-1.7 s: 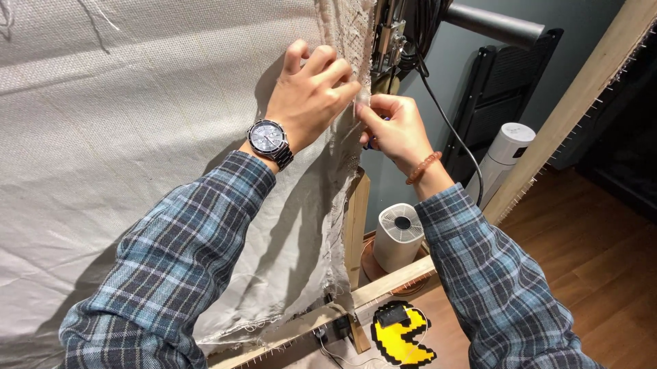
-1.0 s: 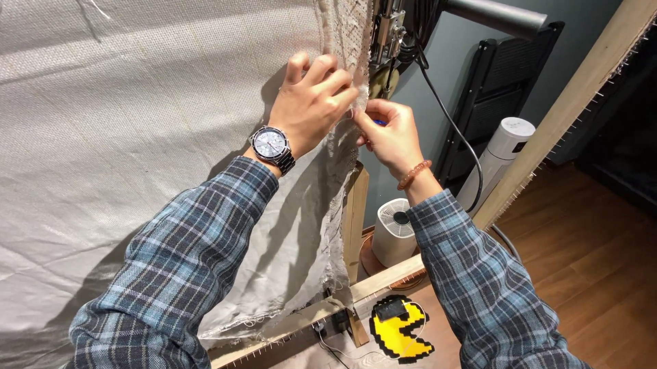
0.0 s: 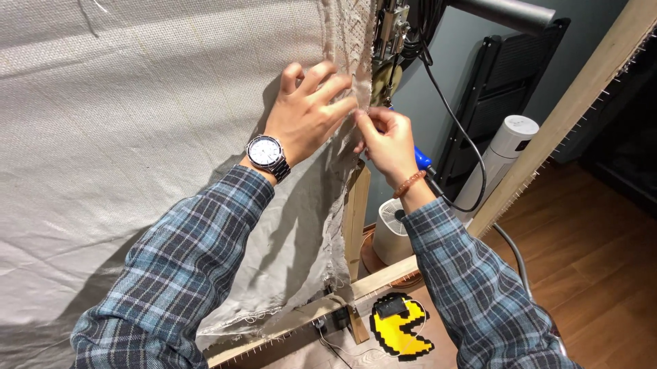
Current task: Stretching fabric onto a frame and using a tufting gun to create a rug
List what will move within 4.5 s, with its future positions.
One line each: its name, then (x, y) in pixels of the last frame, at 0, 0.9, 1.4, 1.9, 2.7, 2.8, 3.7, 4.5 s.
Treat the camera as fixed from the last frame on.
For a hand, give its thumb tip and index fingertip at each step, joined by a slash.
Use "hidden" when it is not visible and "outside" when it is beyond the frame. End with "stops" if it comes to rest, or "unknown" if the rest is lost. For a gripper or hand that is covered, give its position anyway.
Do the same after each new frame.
left hand: (348, 108)/(349, 102) (347, 115)/(347, 105) (346, 117)/(345, 102) (340, 118)/(347, 110) (344, 131)/(345, 128) (345, 132)/(345, 131) (340, 142)/(349, 126) (342, 149)/(339, 145)
right hand: (356, 113)/(358, 128) (355, 117)/(358, 123) (351, 121)/(351, 125) (353, 126)/(355, 136) (352, 139)/(353, 138) (353, 142)/(351, 142) (352, 144)/(353, 145) (350, 151)/(351, 153)

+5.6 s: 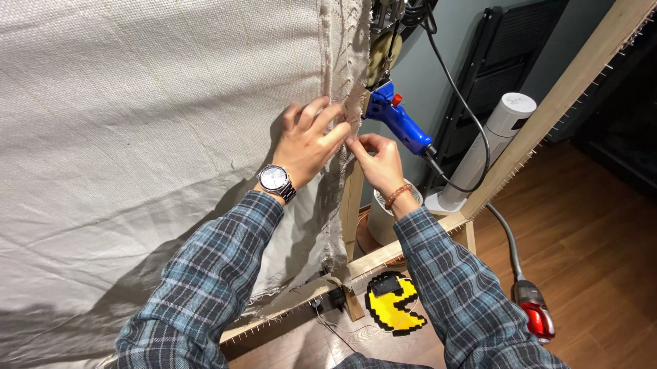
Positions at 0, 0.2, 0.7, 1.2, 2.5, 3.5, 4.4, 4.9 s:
white tufting cloth: (169, 131) (175, 131) (176, 135) (177, 138) (177, 140) (181, 141) stops
left hand: (340, 137)/(345, 129) (340, 146)/(345, 139) (344, 148)/(344, 142) (343, 146)/(346, 138) (340, 156)/(341, 149) (341, 168)/(344, 156) (342, 173)/(345, 164) (342, 173)/(345, 163)
right hand: (347, 142)/(350, 143) (348, 152)/(347, 150) (350, 151)/(349, 148) (348, 149)/(349, 151) (348, 157)/(350, 158) (349, 168)/(348, 165) (344, 176)/(346, 173) (349, 176)/(350, 174)

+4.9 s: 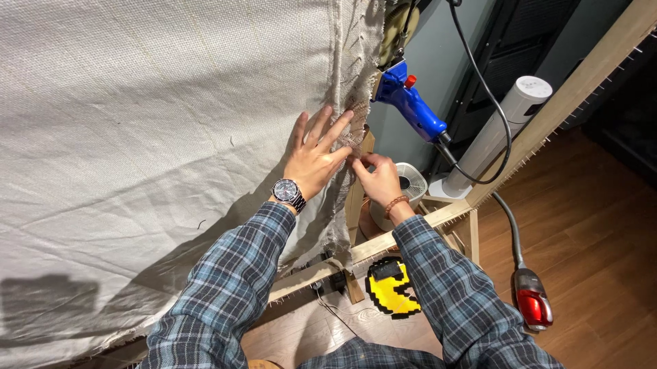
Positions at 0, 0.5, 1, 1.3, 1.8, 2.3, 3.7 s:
white tufting cloth: (178, 123) (182, 126) (184, 128) (184, 129) (186, 132) (187, 133) (191, 139)
left hand: (345, 158)/(349, 148) (339, 167)/(344, 157) (340, 165)/(346, 156) (339, 164)/(346, 155) (341, 179)/(342, 175) (342, 174)/(341, 174) (332, 187)/(342, 177)
right hand: (352, 161)/(353, 160) (348, 169)/(350, 168) (349, 167)/(351, 163) (349, 176)/(352, 170) (349, 176)/(351, 176) (348, 172)/(351, 172) (344, 184)/(350, 182)

